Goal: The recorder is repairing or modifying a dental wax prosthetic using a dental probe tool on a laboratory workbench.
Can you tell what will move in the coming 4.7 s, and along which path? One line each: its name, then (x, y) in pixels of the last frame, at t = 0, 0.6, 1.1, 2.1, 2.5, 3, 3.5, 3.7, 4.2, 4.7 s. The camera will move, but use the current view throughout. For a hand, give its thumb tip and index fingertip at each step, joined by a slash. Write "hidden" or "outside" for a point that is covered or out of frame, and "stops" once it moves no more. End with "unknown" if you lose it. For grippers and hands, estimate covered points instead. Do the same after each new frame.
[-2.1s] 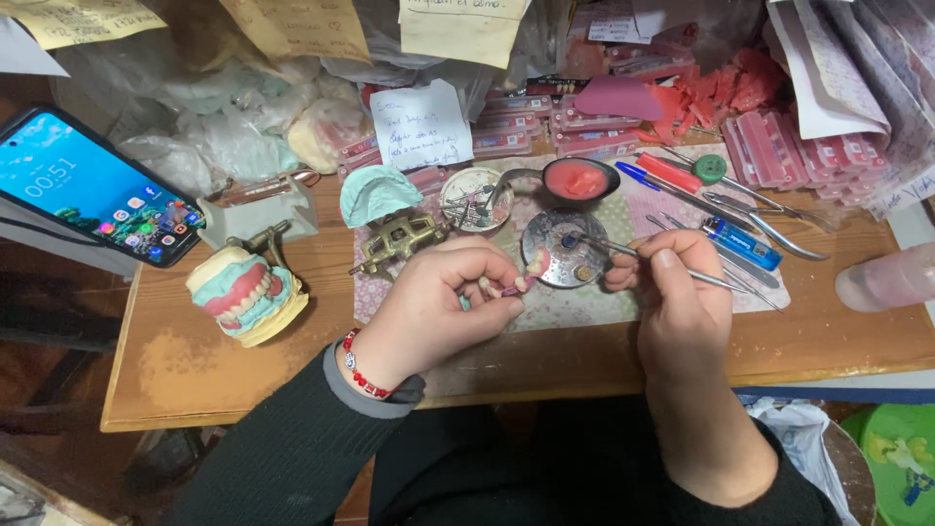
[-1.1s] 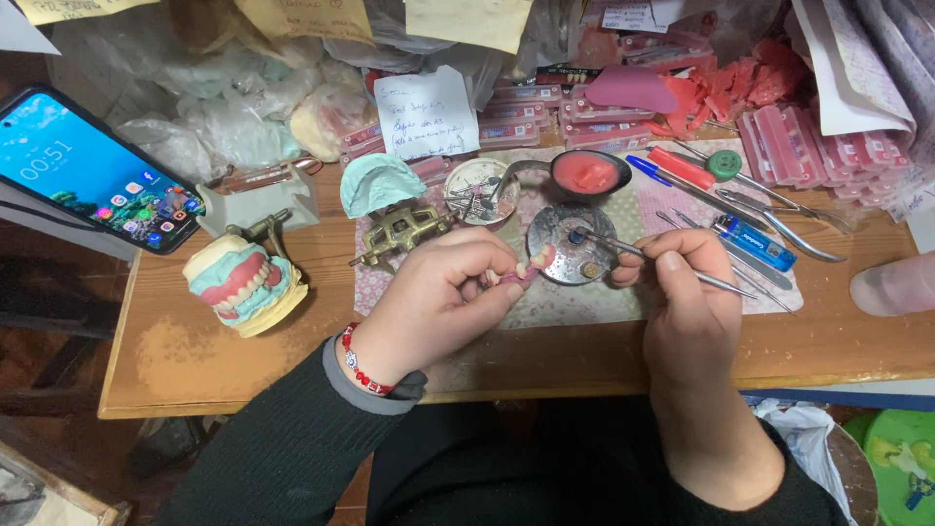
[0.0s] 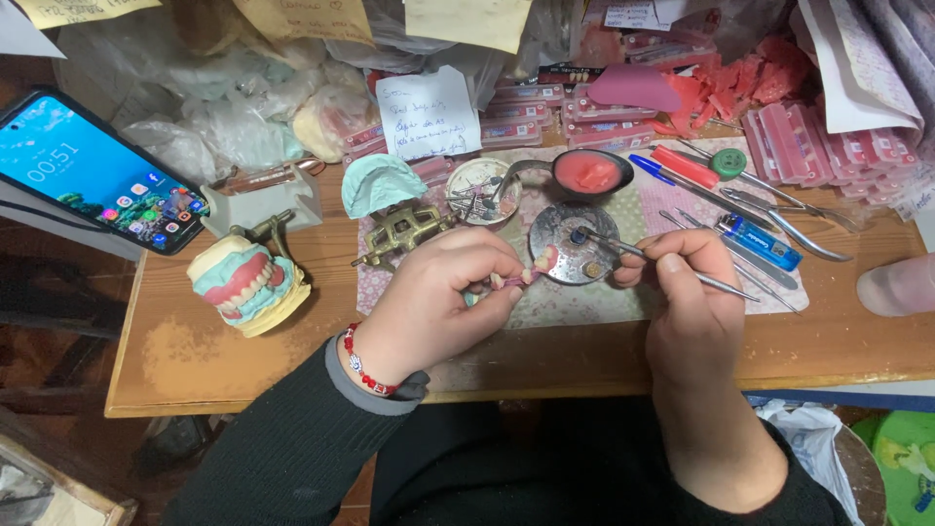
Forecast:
metal wax carving tool: (669, 266) (666, 266) (699, 242) (666, 264) (665, 269) stops
right hand: (668, 257)/(662, 249) (666, 258)/(659, 249) (689, 229)/(681, 214) (664, 255)/(640, 246) (660, 254)/(639, 251) stops

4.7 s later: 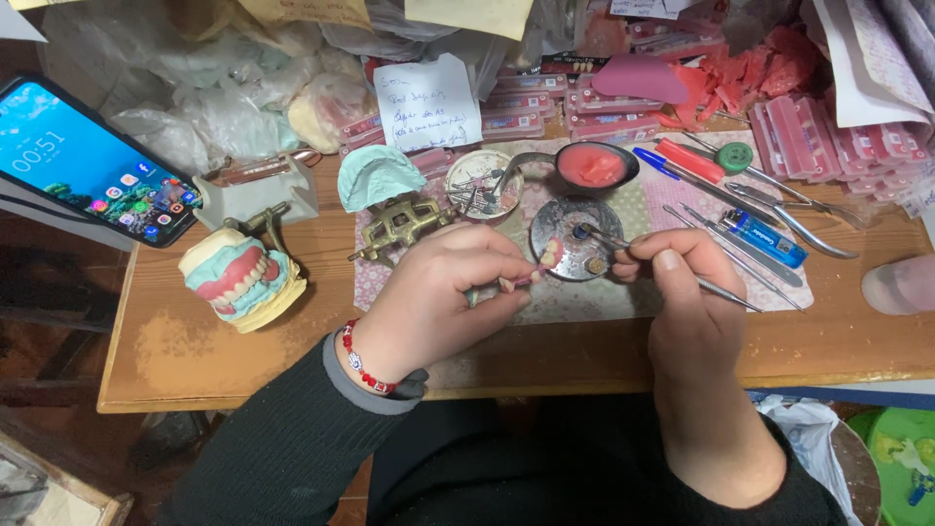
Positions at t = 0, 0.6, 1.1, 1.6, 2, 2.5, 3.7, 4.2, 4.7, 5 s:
metal wax carving tool: (669, 267) (669, 268) (669, 269) (669, 271) (668, 272) (642, 328) (647, 341) (645, 343) (637, 342) (638, 341)
right hand: (664, 254)/(641, 251) (663, 255)/(642, 251) (664, 256)/(641, 252) (661, 255)/(641, 251) (663, 258)/(643, 252) (640, 332)/(610, 306) (645, 340)/(624, 322) (638, 341)/(617, 321) (634, 354)/(607, 317) (632, 348)/(609, 310)

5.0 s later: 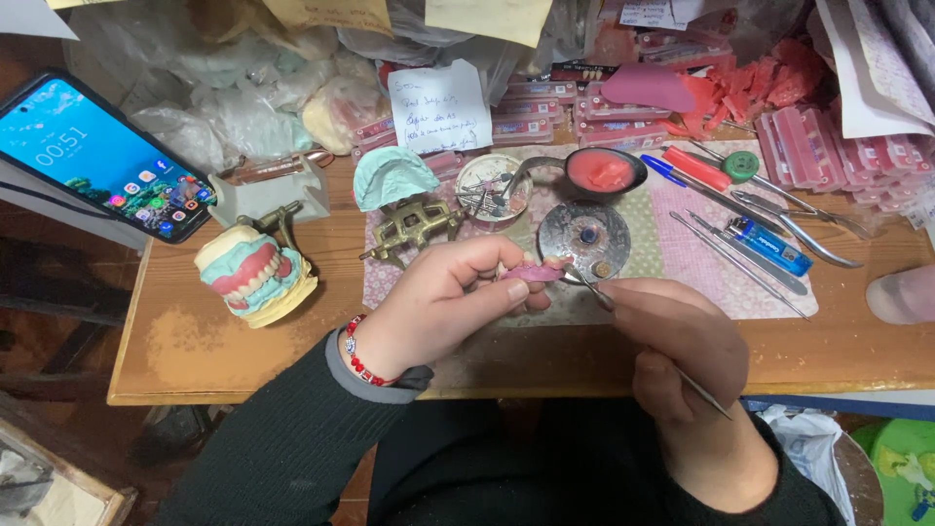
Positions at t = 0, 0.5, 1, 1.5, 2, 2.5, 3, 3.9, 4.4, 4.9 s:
pink wax partial denture: (538, 272) (536, 272) (538, 271) (562, 301) (566, 309) (562, 303) (541, 295) (535, 282) (546, 288) (550, 292)
metal wax carving tool: (649, 342) (643, 345) (647, 345) (658, 295) (656, 308) (690, 286) (674, 168) (665, 281) stops
left hand: (520, 289)/(537, 281) (519, 290)/(538, 287) (517, 288)/(536, 284) (543, 326)/(564, 311) (553, 339)/(564, 311) (545, 330)/(554, 309) (525, 323)/(531, 303) (530, 304)/(531, 295) (532, 306)/(541, 289) (528, 317)/(544, 293)
right hand: (643, 349)/(620, 311) (631, 354)/(618, 315) (634, 348)/(623, 310) (602, 304)/(648, 290) (596, 309)/(641, 312) (641, 285)/(681, 288) (637, 157)/(659, 157) (643, 271)/(630, 258) (650, 275)/(627, 259) (650, 276)/(629, 264)

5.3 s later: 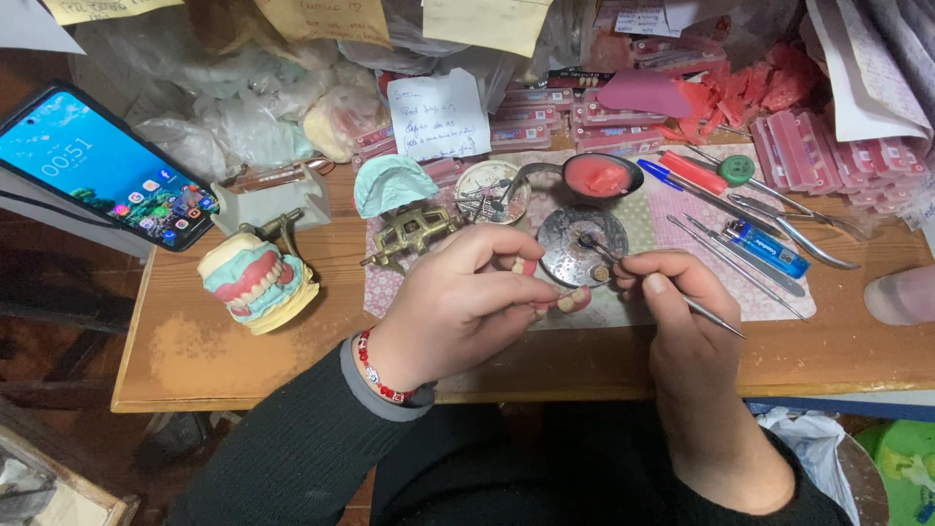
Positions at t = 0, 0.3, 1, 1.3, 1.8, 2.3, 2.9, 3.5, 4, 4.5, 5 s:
pink wax partial denture: (557, 298) (549, 295) (544, 283) (545, 283) (545, 281) (546, 284) (550, 285) (550, 283) (544, 274) (535, 274) (547, 285)
metal wax carving tool: (663, 286) (664, 286) (634, 346) (628, 345) (633, 347) (625, 349) (621, 354) (634, 346) (641, 346) (659, 282) (662, 283)
right hand: (652, 276)/(631, 265) (653, 277)/(632, 265) (626, 366)/(617, 328) (610, 352)/(605, 320) (614, 343)/(607, 315) (603, 349)/(601, 325) (595, 352)/(597, 327) (620, 349)/(614, 310) (632, 351)/(625, 313) (648, 274)/(630, 262) (648, 276)/(631, 264)

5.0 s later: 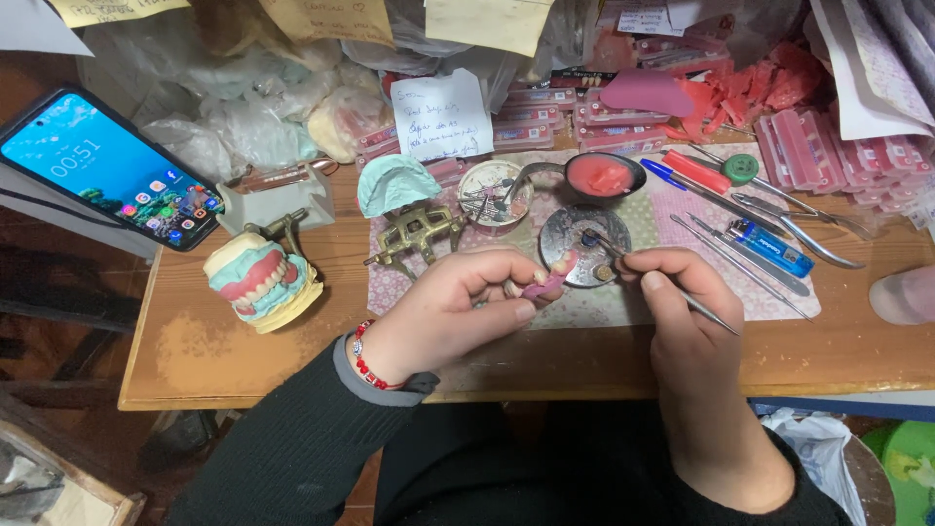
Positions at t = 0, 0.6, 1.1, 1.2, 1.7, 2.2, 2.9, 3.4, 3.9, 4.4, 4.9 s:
metal wax carving tool: (663, 282) (663, 285) (692, 307) (693, 321) (656, 324) (657, 323) (658, 325) (662, 328) (663, 328) (671, 328) (662, 338)
left hand: (529, 312)/(550, 291) (538, 329)/(544, 295) (535, 304)/(544, 282) (533, 303)/(543, 282) (528, 305)/(542, 285) (534, 307)/(544, 283) (535, 306)/(542, 283) (533, 328)/(550, 296) (541, 338)/(554, 305) (539, 342)/(554, 309) (541, 346)/(557, 310)
right hand: (650, 275)/(632, 262) (653, 274)/(631, 268) (680, 295)/(657, 285) (685, 317)/(660, 312) (660, 326)/(627, 315) (658, 332)/(629, 322) (659, 331)/(628, 322) (665, 338)/(636, 325) (666, 346)/(640, 334) (681, 351)/(651, 336) (666, 353)/(640, 341)

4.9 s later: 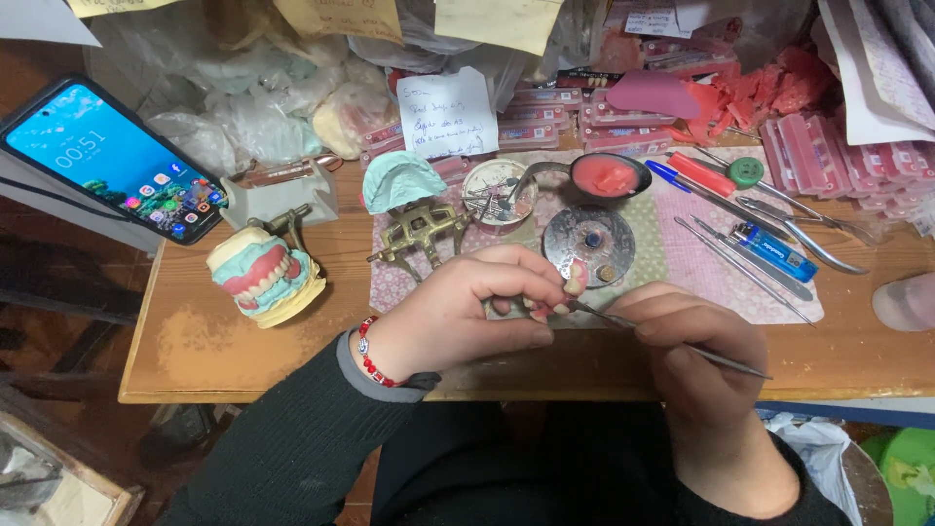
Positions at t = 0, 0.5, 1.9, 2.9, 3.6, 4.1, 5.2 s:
pink wax partial denture: (560, 297) (554, 293) (542, 285) (544, 288) (543, 288) (542, 287) (549, 291)
metal wax carving tool: (668, 339) (661, 345) (671, 278) (678, 282) (675, 282) (675, 333) (664, 335)
left hand: (546, 344)/(563, 309) (543, 340)/(558, 301) (541, 323)/(547, 289) stops
right hand: (671, 354)/(645, 341) (650, 354)/(632, 340) (665, 274)/(643, 251) (673, 276)/(651, 258) (669, 276)/(647, 258) (681, 343)/(653, 327) (661, 346)/(636, 336)

